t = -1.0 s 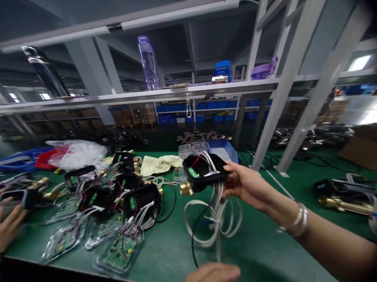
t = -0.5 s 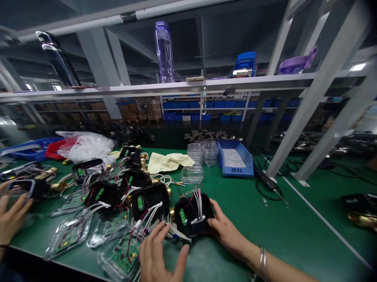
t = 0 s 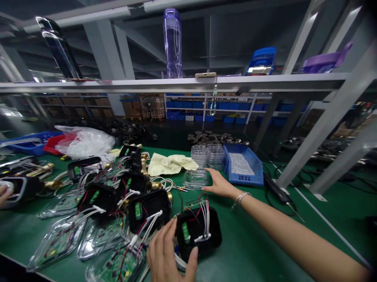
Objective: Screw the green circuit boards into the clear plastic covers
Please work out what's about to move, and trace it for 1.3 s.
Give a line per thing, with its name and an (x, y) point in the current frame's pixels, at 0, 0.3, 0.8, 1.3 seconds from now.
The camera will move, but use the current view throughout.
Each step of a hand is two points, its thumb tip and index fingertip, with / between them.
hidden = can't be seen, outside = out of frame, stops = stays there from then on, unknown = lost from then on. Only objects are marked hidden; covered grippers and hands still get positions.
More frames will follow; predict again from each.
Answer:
clear plastic cover: (196, 177) (195, 179) (239, 183) (267, 269)
left hand: (191, 245)/(176, 223) (190, 245)/(176, 222) (193, 248)/(174, 224) (194, 211)/(184, 199)
right hand: (203, 182)/(203, 172) (198, 177)/(198, 170) (254, 179)/(231, 178) (279, 248)/(257, 252)

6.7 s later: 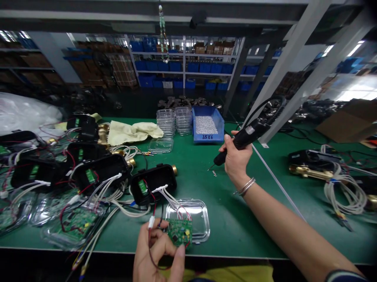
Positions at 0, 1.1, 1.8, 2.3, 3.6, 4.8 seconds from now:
green circuit board: (179, 232) (173, 226) (189, 218) (196, 220) stops
black electric screwdriver: (246, 136) (258, 178) (277, 190) (287, 196) (259, 193) hidden
left hand: (178, 242)/(176, 261) (181, 228)/(183, 224) (189, 231)/(195, 225) (191, 223)/(195, 224) (191, 221)/(197, 223) (193, 219)/(198, 219)
right hand: (226, 135)/(233, 133) (242, 166)/(244, 159) unknown

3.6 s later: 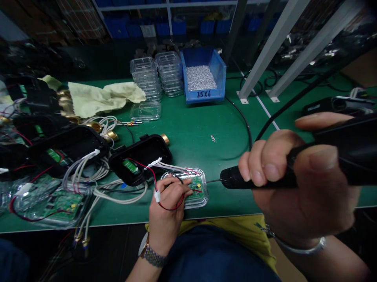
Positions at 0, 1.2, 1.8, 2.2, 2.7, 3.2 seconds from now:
black electric screwdriver: (306, 163) hidden (304, 74) (263, 87) (308, 75) hidden
left hand: (186, 191)/(192, 193) (187, 190)/(194, 190) (185, 192)/(190, 187) (179, 199)/(181, 191) (164, 192)/(162, 186) (200, 154)/(198, 154)

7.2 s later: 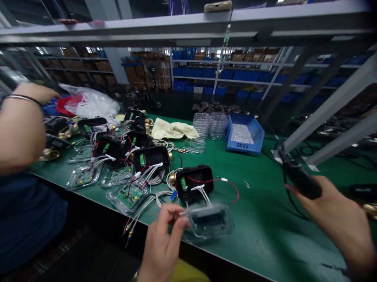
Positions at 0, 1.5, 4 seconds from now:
black meter housing with brass fitting and cables: (194, 183) (197, 148) (164, 134)
clear plastic cover: (206, 222) (162, 198) hidden
green circuit board: (206, 220) (163, 198) hidden
black electric screwdriver: (299, 177) hidden (315, 208)
black meter housing with brass fitting and cables: (364, 193) hidden outside
left hand: (184, 216)/(185, 217) (135, 198)/(143, 199) (287, 241)/(250, 184)
right hand: (284, 192)/(299, 188) (210, 154)/(215, 145) outside

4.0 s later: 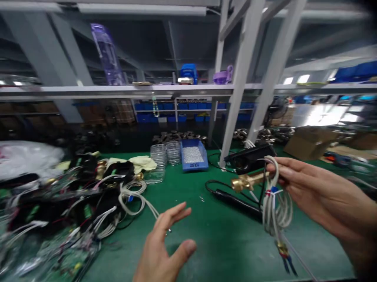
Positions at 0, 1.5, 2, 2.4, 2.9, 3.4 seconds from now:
black meter housing with brass fitting and cables: (250, 159) hidden hidden (132, 222) (127, 215) (133, 215)
clear plastic cover: (153, 175) hidden hidden hidden (187, 189) (173, 258)

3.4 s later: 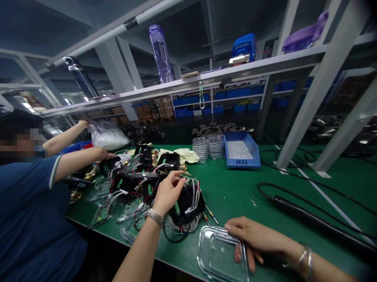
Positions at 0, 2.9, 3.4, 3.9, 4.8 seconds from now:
black electric screwdriver: (306, 217) (345, 200) (251, 170) (258, 170) (278, 217)
right hand: (223, 225)/(224, 239) (317, 184)/(316, 182) (235, 167)/(241, 161) (238, 168)/(245, 161) (264, 209)/(265, 195)

